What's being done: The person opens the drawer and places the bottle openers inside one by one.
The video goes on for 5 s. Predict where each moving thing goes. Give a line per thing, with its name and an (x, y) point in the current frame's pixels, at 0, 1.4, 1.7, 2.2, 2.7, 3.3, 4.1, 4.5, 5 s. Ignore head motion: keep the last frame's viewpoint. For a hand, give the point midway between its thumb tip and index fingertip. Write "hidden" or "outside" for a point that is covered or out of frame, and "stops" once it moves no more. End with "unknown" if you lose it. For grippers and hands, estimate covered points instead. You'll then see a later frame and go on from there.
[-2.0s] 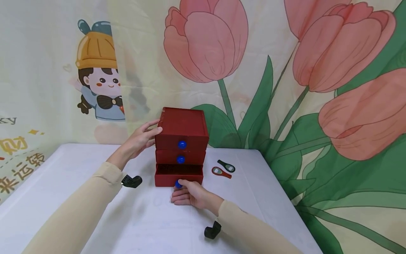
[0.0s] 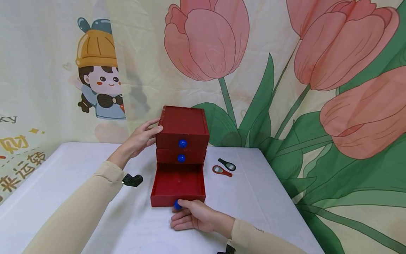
red bottle opener: (221, 171) (221, 171) (221, 171) (220, 170) (220, 170) (219, 172) (212, 176) (203, 178) (189, 179)
right hand: (172, 208) (223, 175) (222, 169) (218, 170) (216, 173) (215, 173) (208, 179) (197, 179) (185, 181)

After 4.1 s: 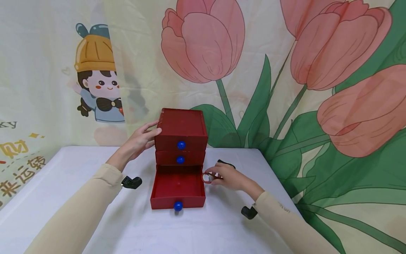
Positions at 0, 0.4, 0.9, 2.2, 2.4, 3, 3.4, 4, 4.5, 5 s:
red bottle opener: (211, 177) (201, 179) (188, 181) (172, 186) (170, 188) stops
right hand: (207, 180) (196, 180) (184, 183) (167, 188) (165, 189) (164, 190) (173, 187) (203, 175) (221, 166) (223, 163)

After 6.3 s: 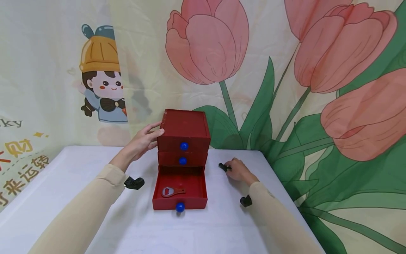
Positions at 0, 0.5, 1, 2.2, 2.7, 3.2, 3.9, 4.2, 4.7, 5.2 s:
black bottle opener: (226, 168) (224, 170) (209, 177) (187, 184) (185, 188) stops
right hand: (225, 170) (222, 172) (207, 179) (184, 188) (183, 191) (183, 193) (203, 184) (210, 186) (210, 199) (200, 213)

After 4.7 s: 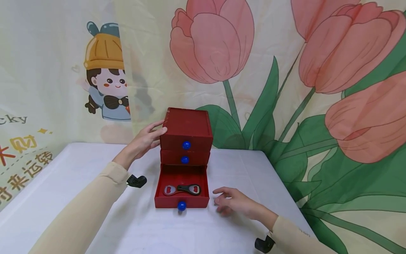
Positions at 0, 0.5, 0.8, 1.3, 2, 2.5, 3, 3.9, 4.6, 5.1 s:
red drawer with blue knob: (182, 190) (182, 190) (182, 190) (182, 190) (182, 188) (182, 182) (184, 177) (184, 170) stops
right hand: (212, 198) (202, 212) (190, 212) (179, 209) (178, 202) (178, 191) (180, 184) (180, 176) (179, 173) (179, 172)

